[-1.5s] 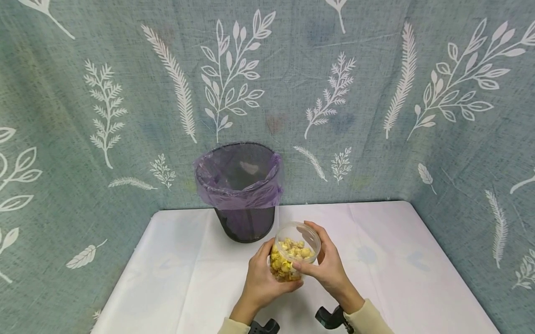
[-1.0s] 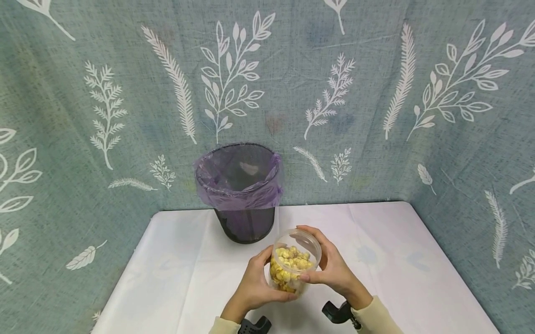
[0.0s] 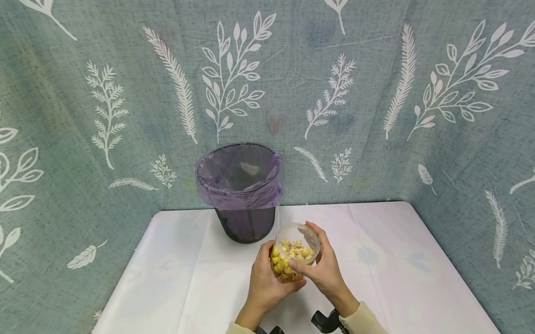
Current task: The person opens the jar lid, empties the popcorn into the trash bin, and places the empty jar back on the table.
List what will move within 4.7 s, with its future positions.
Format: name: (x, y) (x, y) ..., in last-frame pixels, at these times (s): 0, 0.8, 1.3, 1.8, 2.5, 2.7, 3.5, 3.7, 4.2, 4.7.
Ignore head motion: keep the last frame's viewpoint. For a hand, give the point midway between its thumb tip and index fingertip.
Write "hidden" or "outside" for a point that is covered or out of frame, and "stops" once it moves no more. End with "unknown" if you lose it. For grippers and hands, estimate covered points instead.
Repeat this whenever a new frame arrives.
clear plastic jar: (292, 256) (292, 257) (293, 255) (291, 254) (295, 265) (296, 267) (298, 274) (298, 274) (294, 268) (287, 270)
clear round jar lid: (298, 243) (295, 244) (298, 242) (297, 241) (299, 248) (300, 251) (304, 254) (306, 251) (326, 224) (339, 226)
yellow popcorn: (289, 259) (290, 260) (291, 258) (289, 257) (293, 269) (294, 271) (298, 276) (297, 276) (292, 271) (286, 273)
left hand: (283, 259) (283, 261) (284, 258) (283, 257) (286, 267) (286, 269) (288, 271) (288, 272) (282, 270) (278, 271)
right hand: (287, 239) (290, 243) (288, 240) (288, 239) (291, 246) (292, 247) (296, 248) (298, 246) (318, 223) (331, 226)

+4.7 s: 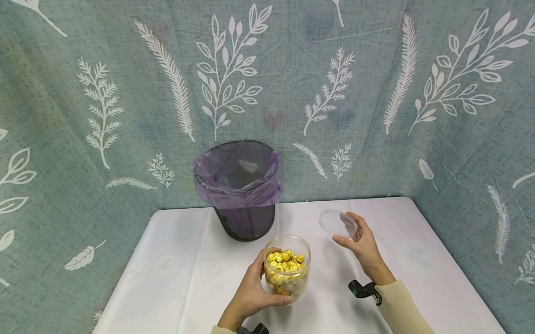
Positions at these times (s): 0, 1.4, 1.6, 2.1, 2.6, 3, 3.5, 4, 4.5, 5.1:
clear plastic jar: (287, 269) (286, 272) (285, 272) (284, 272) (280, 273) (275, 272) (258, 270) (234, 263) (188, 221) (177, 181)
clear round jar lid: (339, 224) (340, 246) (340, 246) (337, 247) (337, 247) (337, 247) hidden hidden hidden hidden
yellow popcorn: (286, 272) (285, 274) (284, 274) (283, 274) (279, 274) (275, 274) (258, 273) (235, 265) (189, 225) (177, 185)
left hand: (277, 270) (275, 272) (275, 272) (274, 272) (270, 273) (265, 273) (250, 273) (224, 266) (179, 228) (165, 187)
right hand: (330, 223) (333, 242) (334, 242) (330, 228) (308, 195) (284, 176) (264, 160) (260, 162) stops

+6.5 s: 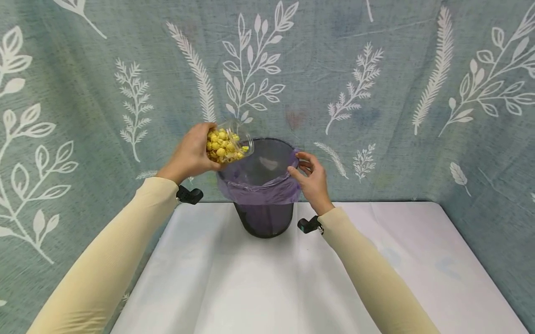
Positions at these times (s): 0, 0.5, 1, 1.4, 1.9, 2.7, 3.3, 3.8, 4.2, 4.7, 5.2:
clear plastic jar: (228, 143) (229, 142) (230, 143) (230, 144) (230, 145) (234, 147) (236, 148) (238, 149) stops
yellow popcorn: (224, 147) (226, 146) (228, 147) (228, 148) (229, 149) (232, 150) (235, 152) (237, 154) (239, 154) (242, 157) (242, 159)
left hand: (210, 146) (208, 144) (210, 144) (211, 142) (212, 141) (215, 140) (219, 138) stops

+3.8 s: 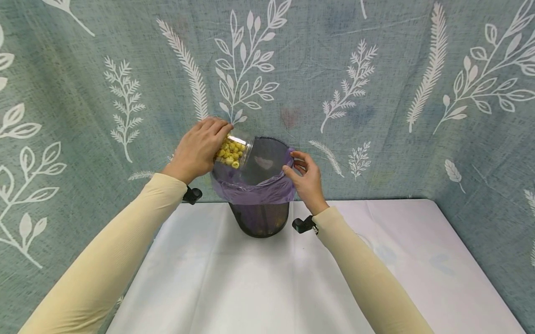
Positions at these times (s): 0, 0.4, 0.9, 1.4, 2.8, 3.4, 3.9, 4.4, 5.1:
clear plastic jar: (232, 148) (234, 148) (235, 149) (235, 149) (242, 151) (246, 151) (247, 151) (243, 154) (247, 146)
yellow popcorn: (231, 153) (233, 154) (237, 157) (236, 159) (267, 219) stops
left hand: (214, 139) (215, 139) (215, 138) (215, 139) (223, 138) (228, 139) (228, 139) (223, 145) (225, 150)

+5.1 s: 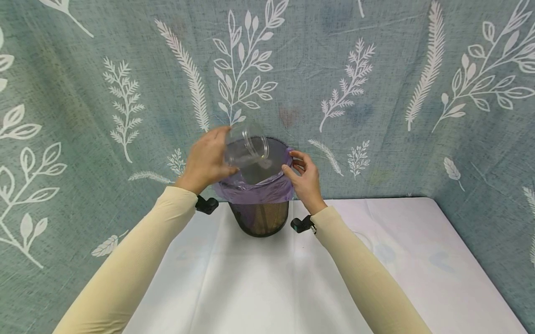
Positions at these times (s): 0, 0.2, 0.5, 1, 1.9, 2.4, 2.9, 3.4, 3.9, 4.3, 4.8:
clear plastic jar: (246, 146) (246, 144) (244, 144) (240, 145) (243, 144) (253, 159) (267, 205) (281, 250) (293, 272) (298, 278) (298, 280)
left hand: (224, 150) (225, 150) (228, 152) (233, 154) (235, 153) (246, 167) (259, 216) (272, 257) (283, 278) (287, 283) (288, 284)

